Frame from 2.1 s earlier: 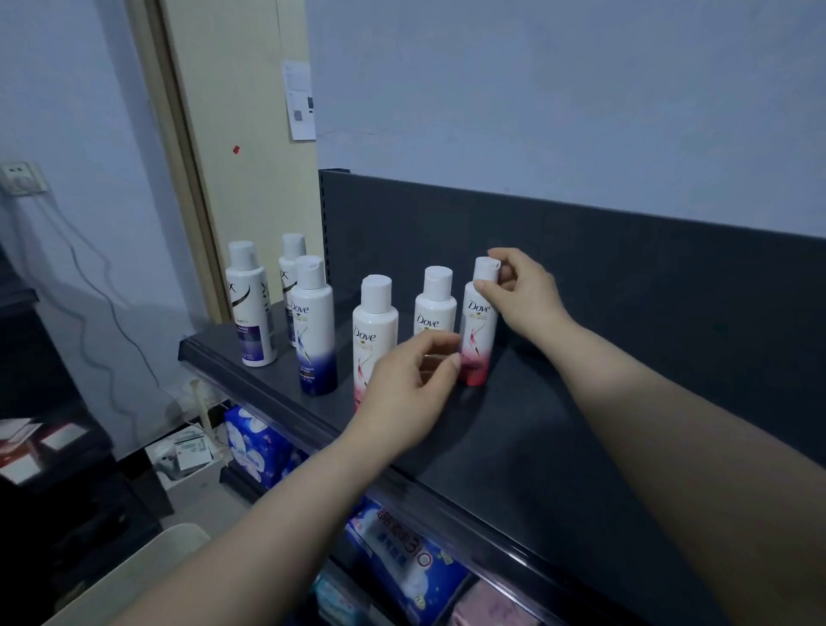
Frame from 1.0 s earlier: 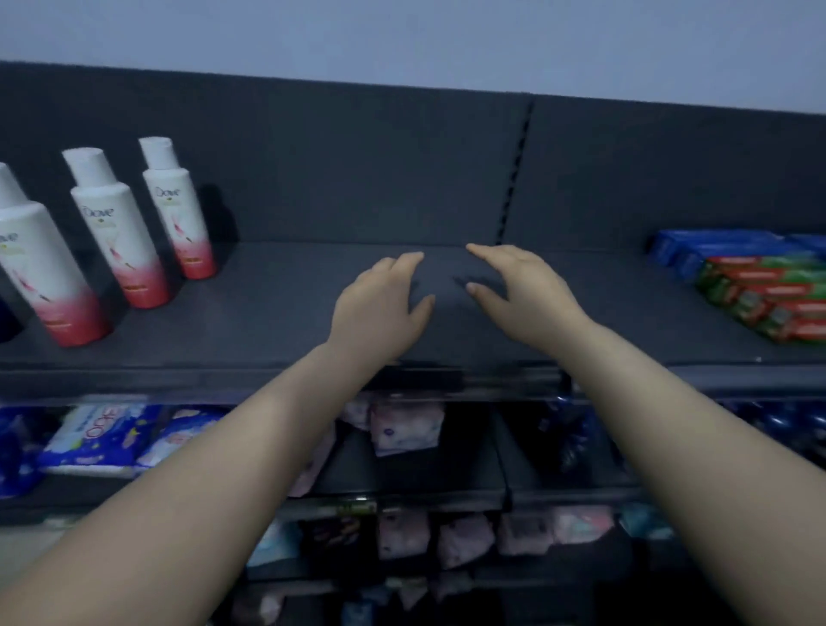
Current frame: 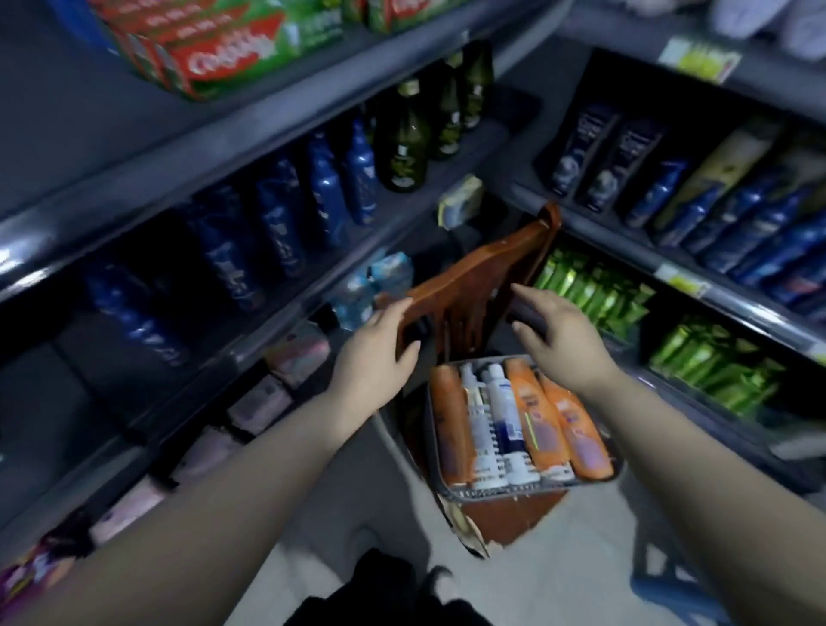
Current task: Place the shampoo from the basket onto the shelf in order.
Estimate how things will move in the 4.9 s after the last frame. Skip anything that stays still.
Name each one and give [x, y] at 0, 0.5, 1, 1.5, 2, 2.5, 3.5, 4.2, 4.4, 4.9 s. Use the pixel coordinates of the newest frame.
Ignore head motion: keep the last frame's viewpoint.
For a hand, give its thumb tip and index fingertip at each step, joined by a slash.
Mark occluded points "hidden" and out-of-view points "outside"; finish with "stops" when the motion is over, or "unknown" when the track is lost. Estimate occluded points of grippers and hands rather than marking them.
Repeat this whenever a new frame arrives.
white and blue Dove bottle: [503, 413] [503, 413] [503, 413] [501, 398] [499, 400] [411, 404] hidden hidden hidden hidden
orange Rejoice shampoo bottle: [536, 413] [536, 413] [536, 413] [536, 406] [530, 411] [529, 369] hidden hidden hidden hidden
left hand: [416, 340]/[407, 295] [494, 398]/[480, 362] [522, 407]/[487, 371] [520, 409]/[488, 378] [508, 399]/[502, 386] [399, 385]/[422, 379] unknown
right hand: [518, 327]/[514, 288] [576, 397]/[574, 371] [551, 417]/[549, 393] [543, 423]/[543, 393] [526, 420]/[534, 414] [535, 401]/[518, 364] unknown

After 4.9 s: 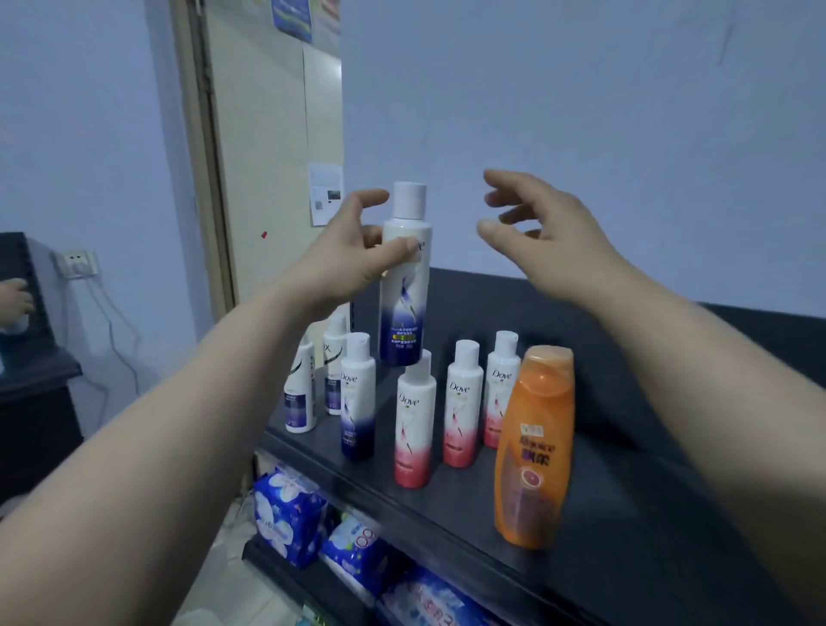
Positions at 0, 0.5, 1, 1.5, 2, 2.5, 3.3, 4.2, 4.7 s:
white and blue Dove bottle: [404, 278] [395, 262] [391, 353] [403, 358] stops
left hand: [414, 243]/[386, 200] [397, 229]/[379, 197] [321, 270]/[318, 250] [338, 288]/[336, 267] [522, 323]/[510, 274] outside unknown
right hand: [479, 221]/[485, 170] [407, 200]/[412, 201] [398, 314]/[402, 314] [386, 305]/[398, 292] [551, 306]/[560, 254] outside unknown

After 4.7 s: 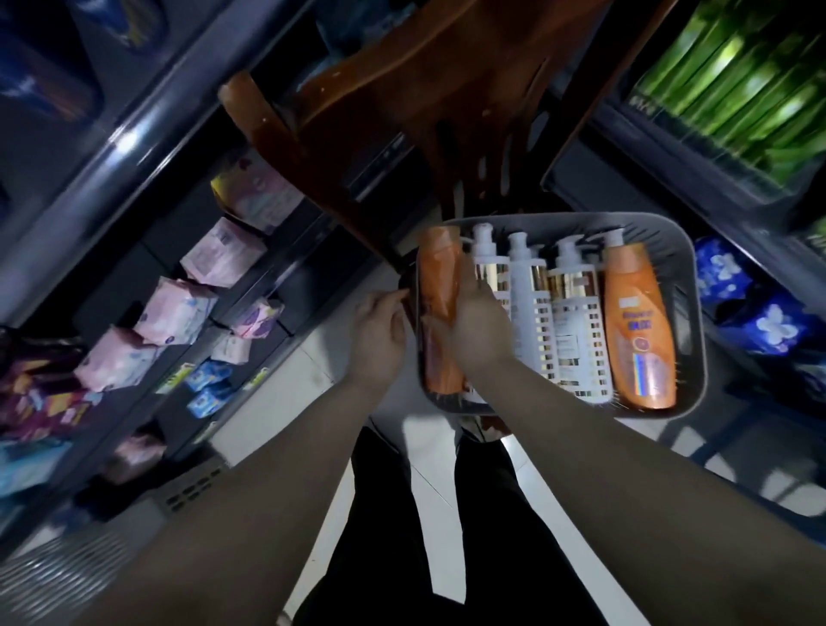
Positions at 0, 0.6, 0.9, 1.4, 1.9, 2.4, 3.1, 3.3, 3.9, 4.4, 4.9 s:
orange Rejoice shampoo bottle: [440, 310] [443, 310] [468, 312] [490, 314] [446, 308] outside hidden hidden hidden hidden hidden
orange Rejoice shampoo bottle: [639, 327] [639, 327] [639, 327] [626, 325] [609, 300] outside hidden hidden hidden hidden hidden
left hand: [387, 316]/[401, 291] [392, 306]/[396, 278] [479, 309]/[476, 301] [505, 315]/[496, 297] [449, 300]/[451, 285] unknown
right hand: [427, 315]/[467, 252] [437, 308]/[482, 246] [479, 318]/[512, 264] [614, 333]/[654, 305] [586, 312]/[617, 267] unknown

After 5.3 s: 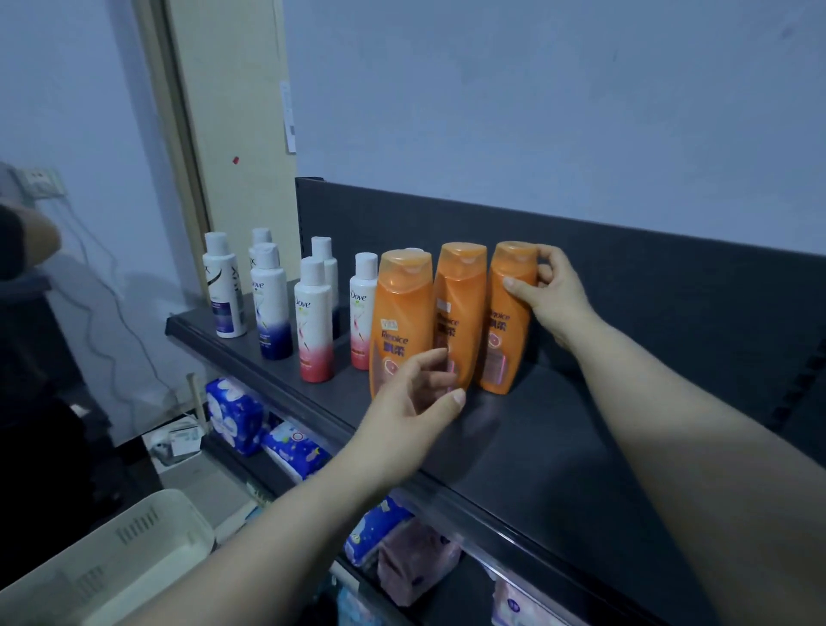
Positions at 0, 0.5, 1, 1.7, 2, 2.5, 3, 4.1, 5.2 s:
left hand: [458, 394]/[452, 351] [497, 423]/[490, 370] outside/[660, 569] unknown
right hand: [504, 282]/[522, 253] [563, 373]/[593, 325] outside unknown

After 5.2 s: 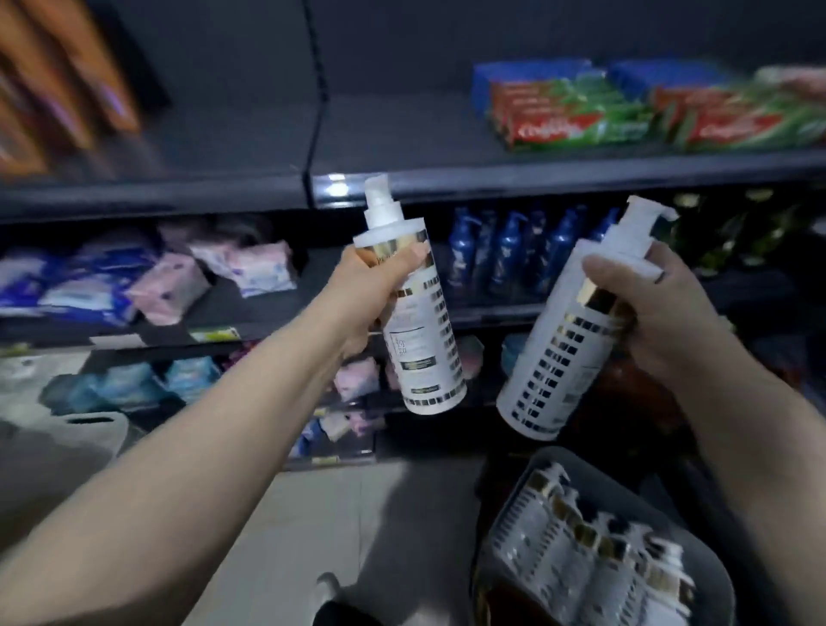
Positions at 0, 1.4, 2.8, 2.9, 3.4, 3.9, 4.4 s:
white and gold pump bottle: [410, 310] [90, 74] [72, 68] [67, 79] stops
white and gold pump bottle: [574, 333] [159, 18] [115, 32] stops
left hand: [427, 249]/[414, 264] [101, 35]/[63, 8] [109, 99]/[36, 31] [108, 104]/[27, 31] [312, 244]/[301, 182] [528, 424]/[538, 369] [610, 572]/[619, 520]
right hand: [590, 258]/[599, 237] outside [162, 71]/[177, 20] [176, 89]/[190, 39] [351, 237]/[373, 188] [582, 456]/[614, 417] outside/[715, 603]

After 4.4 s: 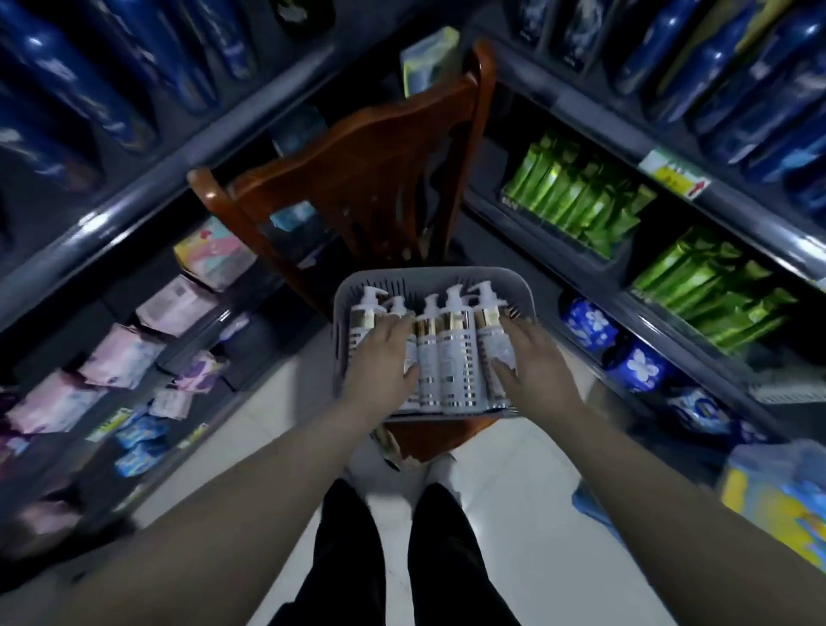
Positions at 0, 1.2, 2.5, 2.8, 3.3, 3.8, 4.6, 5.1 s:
white and gold pump bottle: [458, 355] [459, 371] [226, 254] outside hidden hidden hidden hidden
white and gold pump bottle: [494, 346] [503, 361] [385, 213] outside hidden hidden hidden hidden
left hand: [419, 358]/[406, 307] [474, 307]/[446, 311] [161, 175]/[124, 159] unknown
right hand: [493, 357]/[501, 315] [476, 320]/[502, 288] [314, 133]/[357, 95] unknown

